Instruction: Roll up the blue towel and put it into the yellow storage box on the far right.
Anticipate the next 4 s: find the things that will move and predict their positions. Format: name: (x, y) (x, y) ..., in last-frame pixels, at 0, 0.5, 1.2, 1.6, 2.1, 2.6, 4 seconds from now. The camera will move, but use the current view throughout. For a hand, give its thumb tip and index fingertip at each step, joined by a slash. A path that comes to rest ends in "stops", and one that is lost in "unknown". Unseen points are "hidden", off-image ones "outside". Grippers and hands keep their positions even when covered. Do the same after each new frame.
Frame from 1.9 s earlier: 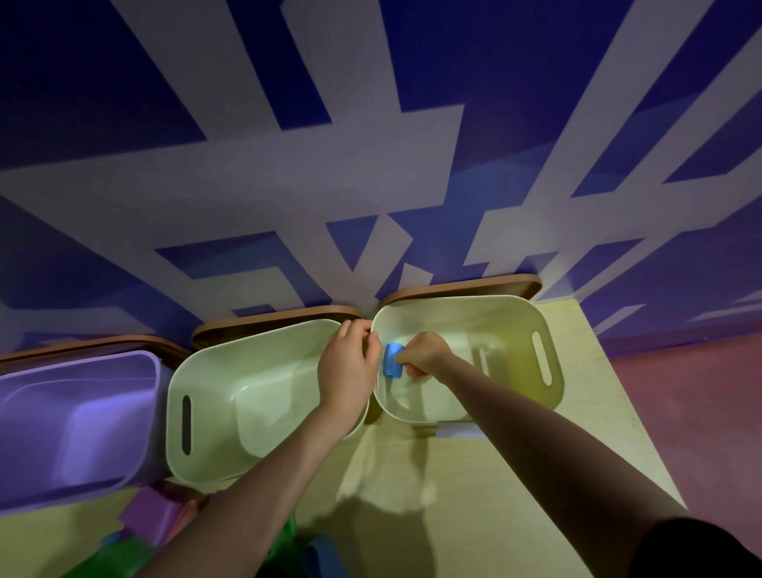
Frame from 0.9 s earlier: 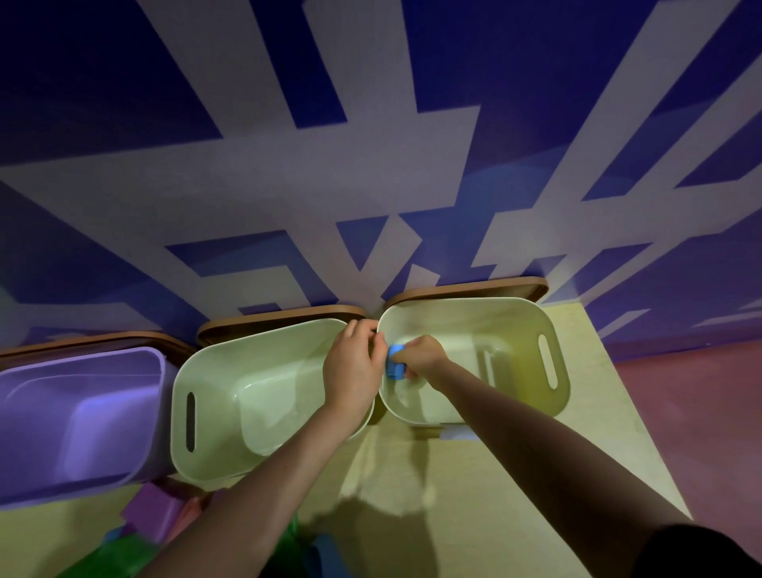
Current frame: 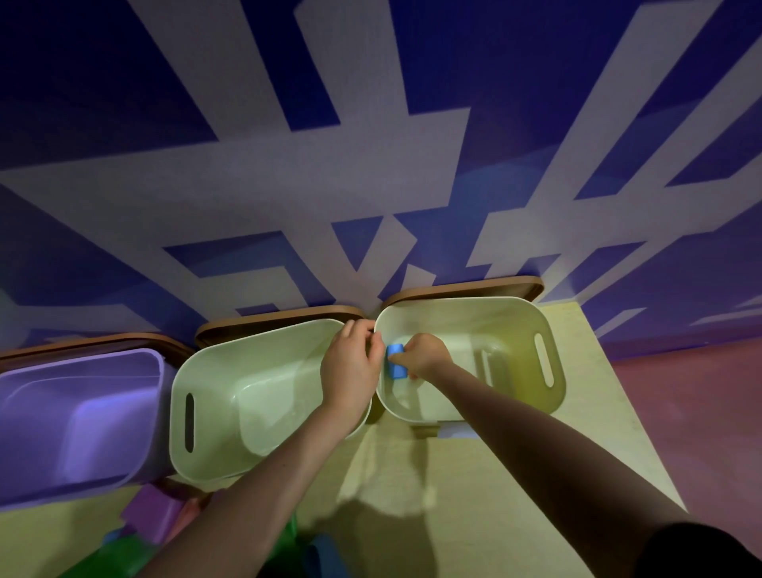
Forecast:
right hand: (391, 354)/(406, 369) (406, 358)/(415, 365) (396, 354)/(411, 362) (407, 350)/(423, 363) (396, 358)/(412, 366) (399, 352)/(404, 364) (409, 346)/(418, 364)

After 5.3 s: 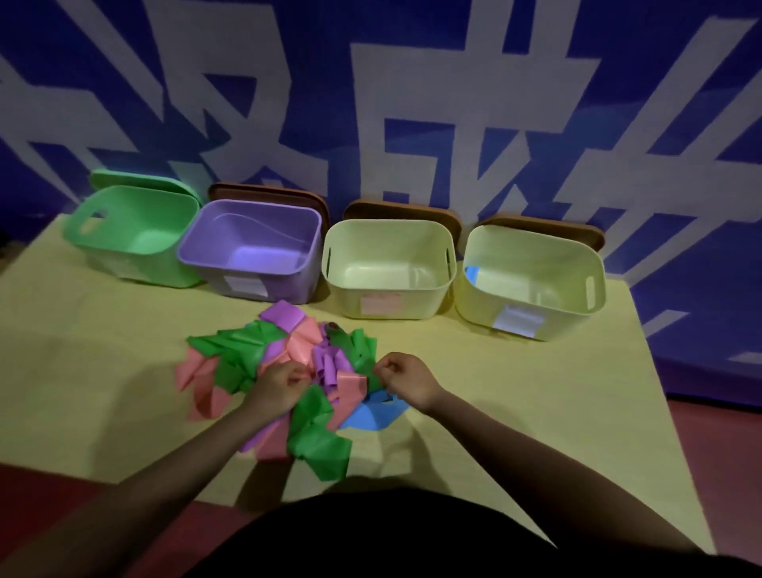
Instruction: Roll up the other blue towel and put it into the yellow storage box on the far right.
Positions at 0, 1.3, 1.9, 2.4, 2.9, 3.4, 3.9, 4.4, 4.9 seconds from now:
blue towel: (376, 412) (388, 407) (393, 356) (435, 285) (406, 310) (416, 305) (434, 270) (451, 298) (399, 300)
left hand: (302, 385)/(304, 377) (306, 374)/(306, 379) (359, 329)/(371, 323) (379, 239)/(402, 261) (334, 237)/(328, 254) (337, 244)/(322, 270) (380, 267)/(390, 309) (426, 293)/(435, 297) (397, 274)/(411, 262)
right hand: (379, 369)/(377, 378) (391, 361)/(414, 351) (400, 317)/(400, 325) (424, 217)/(421, 232) (406, 298)/(428, 322) (417, 254)/(399, 243) (442, 202)/(437, 220) (493, 270)/(499, 290) (469, 300)/(471, 297)

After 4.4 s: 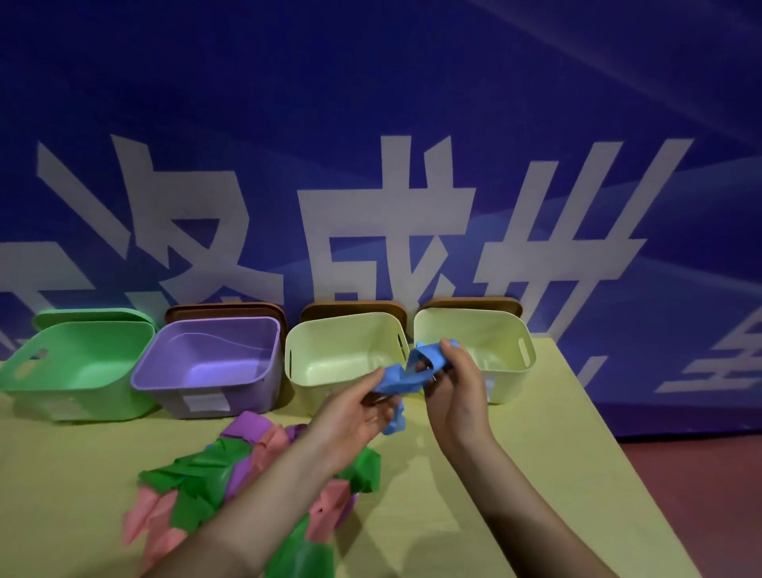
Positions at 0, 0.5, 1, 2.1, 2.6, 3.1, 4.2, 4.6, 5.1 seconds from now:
blue towel: (408, 375) (361, 390) (381, 405) (309, 389) (337, 386) (356, 383) (332, 392) (315, 371) (332, 386)
left hand: (386, 371)/(394, 374) (359, 358)/(369, 346) (362, 358)/(357, 347) (219, 313)/(224, 310) (248, 336)/(249, 336) (263, 349)/(265, 349) (301, 297)/(311, 302) (262, 291)/(276, 290) (273, 291)/(294, 290)
right hand: (435, 342)/(443, 358) (422, 371)/(424, 369) (390, 356)/(387, 362) (371, 410)/(386, 432) (411, 431)/(417, 424) (444, 387)/(450, 393) (338, 379)/(349, 393) (334, 426)/(340, 445) (380, 467)/(373, 478)

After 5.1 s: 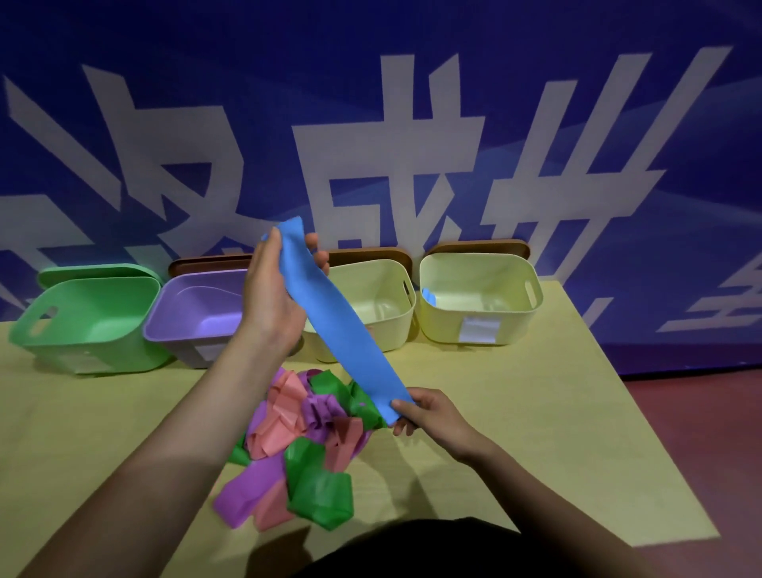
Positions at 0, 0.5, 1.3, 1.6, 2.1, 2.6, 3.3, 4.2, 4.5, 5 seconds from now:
blue towel: (342, 328) (388, 333) (379, 363) (375, 366) (392, 342) (419, 360) (421, 368) (395, 390) (377, 397) (391, 377)
left hand: (275, 232)/(298, 230) (382, 265)/(400, 269) (358, 299)/(400, 314) (372, 296)/(393, 301) (401, 293)/(422, 293) (418, 317)/(440, 323) (414, 299)/(428, 324) (397, 334)/(389, 365) (378, 330)/(394, 342) (379, 318)/(394, 330)
right hand: (391, 403)/(385, 413) (401, 275)/(399, 266) (409, 303)/(386, 299) (402, 297)/(387, 281) (404, 306)/(405, 308) (424, 327)/(429, 326) (441, 316)/(435, 312) (399, 347)/(401, 349) (383, 349)/(386, 348) (396, 331)/(391, 325)

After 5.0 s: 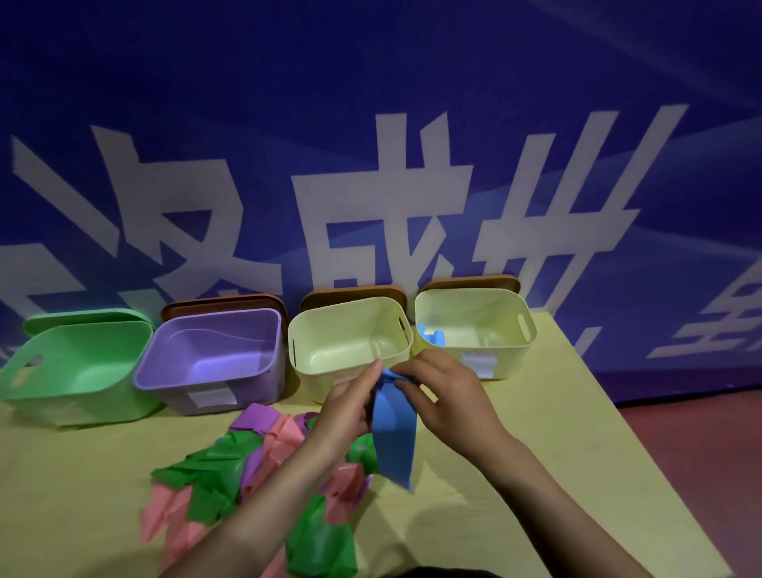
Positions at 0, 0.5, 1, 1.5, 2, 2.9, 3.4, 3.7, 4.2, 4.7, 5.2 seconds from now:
blue towel: (395, 423) (415, 429) (411, 395) (406, 430) (400, 413) (423, 398) (426, 406) (420, 393) (412, 386) (409, 390) (423, 388)
left hand: (381, 362)/(395, 372) (410, 369)/(423, 377) (406, 359)/(412, 362) (402, 362)/(394, 383) (377, 363)/(395, 366) (438, 381)/(444, 371) (412, 367)/(429, 372) (400, 369)/(425, 357) (407, 345)/(419, 346) (395, 350)/(411, 342) (433, 376)/(439, 372)
right hand: (400, 376)/(394, 369) (426, 376)/(417, 368) (417, 361)/(413, 361) (410, 374)/(423, 386) (411, 369)/(403, 361) (431, 321)/(427, 320) (439, 338)/(427, 323) (439, 345)/(427, 331) (434, 352)/(414, 340) (416, 347)/(411, 346) (430, 326)/(427, 330)

